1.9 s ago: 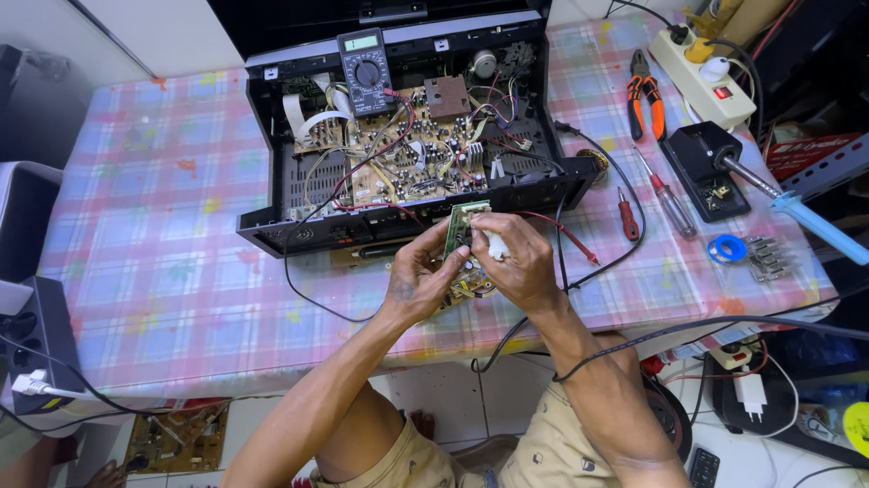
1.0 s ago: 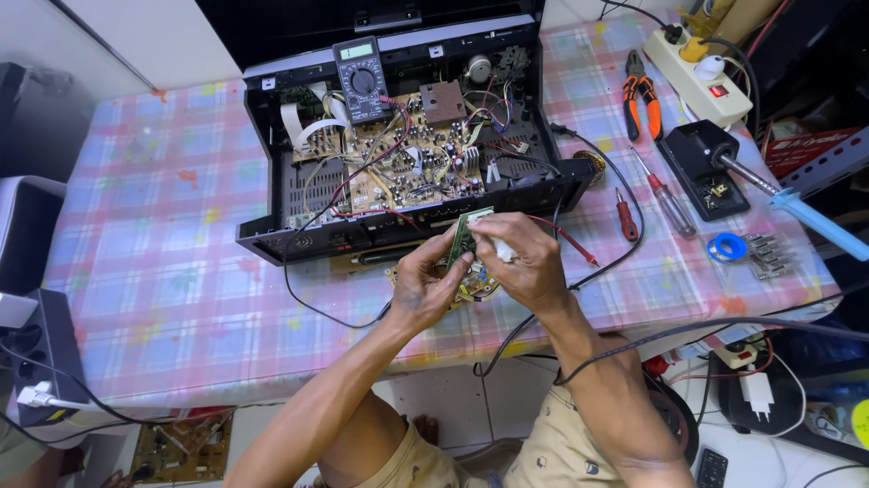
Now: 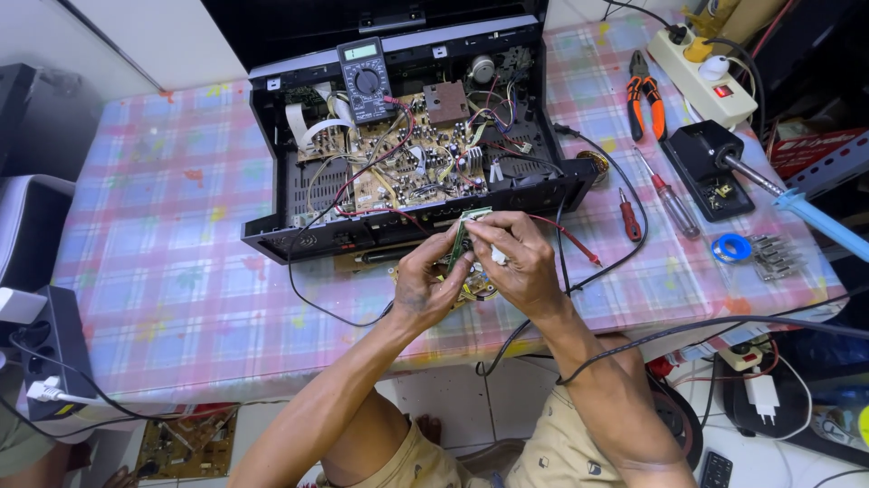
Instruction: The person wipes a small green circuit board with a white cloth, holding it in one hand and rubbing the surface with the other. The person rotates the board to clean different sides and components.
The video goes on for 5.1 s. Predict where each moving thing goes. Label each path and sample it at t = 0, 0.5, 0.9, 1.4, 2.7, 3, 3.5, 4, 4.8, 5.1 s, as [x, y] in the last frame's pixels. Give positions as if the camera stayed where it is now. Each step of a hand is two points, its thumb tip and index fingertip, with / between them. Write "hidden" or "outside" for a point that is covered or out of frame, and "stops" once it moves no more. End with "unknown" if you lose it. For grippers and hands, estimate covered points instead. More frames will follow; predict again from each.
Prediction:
small green circuit board: [466, 235] [463, 242] [471, 245] [465, 253] [463, 235] [459, 233] [464, 249] [469, 255] [455, 242] [455, 243]
crumpled white cloth: [497, 252] [491, 252] [522, 232] [521, 234] [514, 235] [509, 238] [507, 245] [517, 233] [538, 220] [522, 233]
left hand: [470, 255]/[462, 220] [468, 253]/[466, 220] [470, 260]/[470, 218] [459, 252]/[448, 206] [467, 250]/[459, 221] [461, 245]/[454, 216] [475, 259]/[477, 231] [468, 261]/[471, 229] [444, 240]/[437, 203] [444, 243]/[438, 206]
right hand: [473, 233]/[466, 227] [466, 240]/[462, 230] [494, 221]/[498, 214] [488, 227]/[488, 218] [487, 222]/[491, 218] [484, 233]/[487, 228] [481, 236]/[485, 230] [490, 226]/[485, 217] [515, 216]/[510, 206] [495, 232]/[493, 222]

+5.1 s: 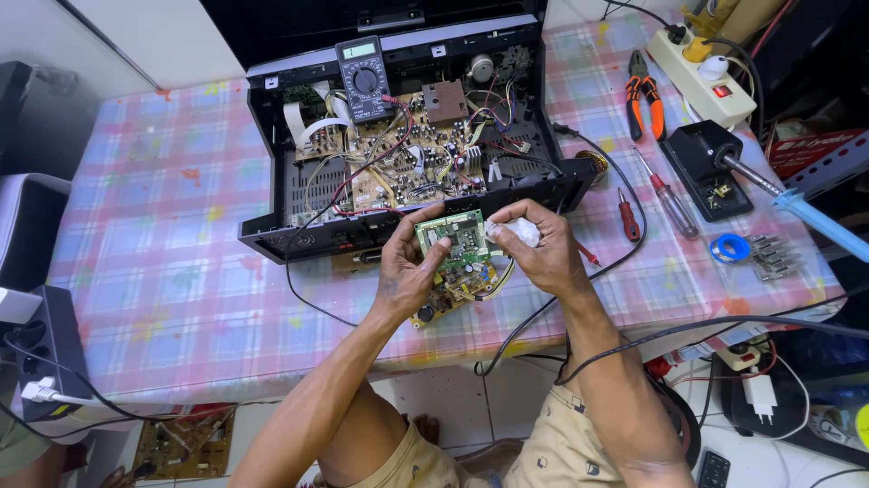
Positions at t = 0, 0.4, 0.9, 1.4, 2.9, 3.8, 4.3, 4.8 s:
small green circuit board: [452, 241] [447, 237] [429, 223] [439, 225] [451, 223] [474, 224] [465, 217] [463, 220]
crumpled white cloth: [520, 232] [513, 239] [538, 218] [555, 220] [492, 242] [509, 238] [499, 245] [491, 252]
left hand: [442, 241]/[435, 204] [439, 237]/[434, 205] [417, 222]/[410, 195] [429, 227]/[422, 199] [436, 238]/[434, 192] [469, 257]/[470, 215] [460, 257]/[458, 214] [460, 258]/[458, 216]
right hand: [492, 231]/[490, 220] [487, 243]/[485, 233] [522, 204]/[516, 193] [534, 197]/[527, 186] [472, 234]/[469, 209] [487, 229]/[493, 219] [468, 235]/[468, 229] [471, 245]/[462, 245]

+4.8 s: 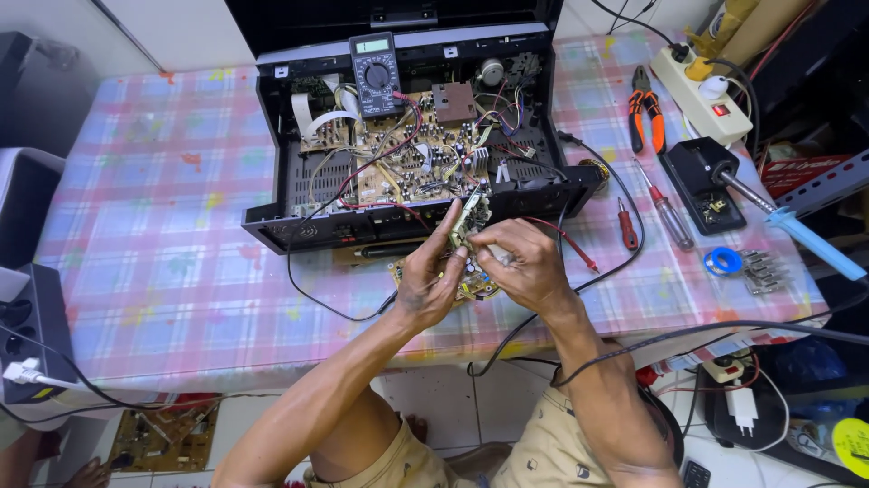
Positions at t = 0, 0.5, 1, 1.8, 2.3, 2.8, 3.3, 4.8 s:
small green circuit board: [470, 220] [469, 220] [459, 224] [455, 221] [455, 224] [451, 219] [451, 214] [458, 211]
crumpled white cloth: [497, 252] [489, 252] [486, 253] [541, 211] [530, 222] [517, 227] [523, 244] [479, 253]
left hand: [465, 257]/[465, 215] [465, 254]/[453, 201] [456, 245]/[437, 199] [439, 233]/[431, 199] [441, 236]/[433, 199] [438, 235]/[427, 199] [431, 229]/[431, 191] [437, 231]/[439, 194]
right hand: [477, 244]/[469, 243] [472, 240]/[468, 239] [464, 259]/[466, 230] [537, 219]/[550, 202] [528, 218]/[508, 206] [525, 224]/[504, 198] [498, 224]/[490, 209] [464, 249]/[457, 246]

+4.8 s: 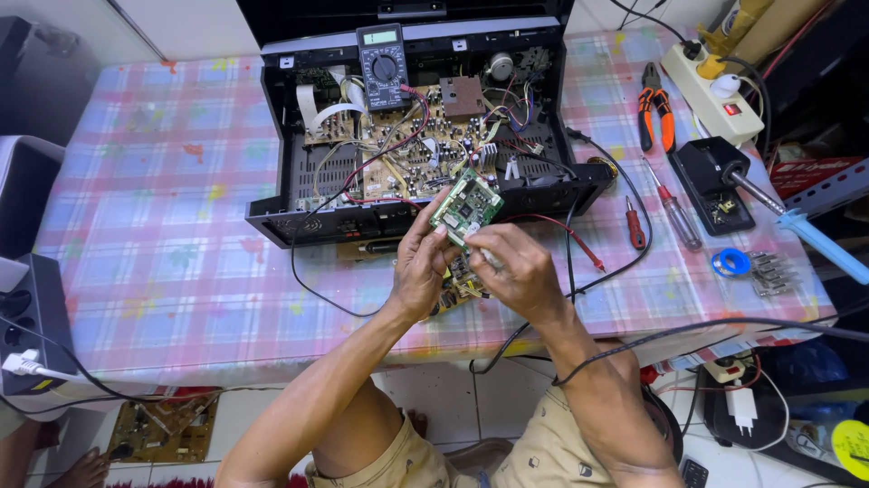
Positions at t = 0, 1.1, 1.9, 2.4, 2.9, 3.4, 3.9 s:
small green circuit board: [466, 207] [457, 206] [469, 211] [481, 221] [478, 215] [477, 237] [487, 208]
crumpled white cloth: [486, 251] [521, 241] [524, 246] [511, 237] [498, 243] [516, 240] [532, 237]
left hand: [444, 227]/[447, 190] [420, 219]/[428, 183] [433, 224]/[442, 187] [459, 239]/[466, 198] [450, 231]/[454, 189] [443, 220]/[460, 198] [452, 222]/[465, 203]
right hand: [471, 247]/[465, 243] [531, 209]/[515, 203] [512, 228]/[495, 208] [490, 222]/[493, 216] [481, 233]/[481, 230] [506, 224]/[500, 204] [512, 214]/[512, 208]

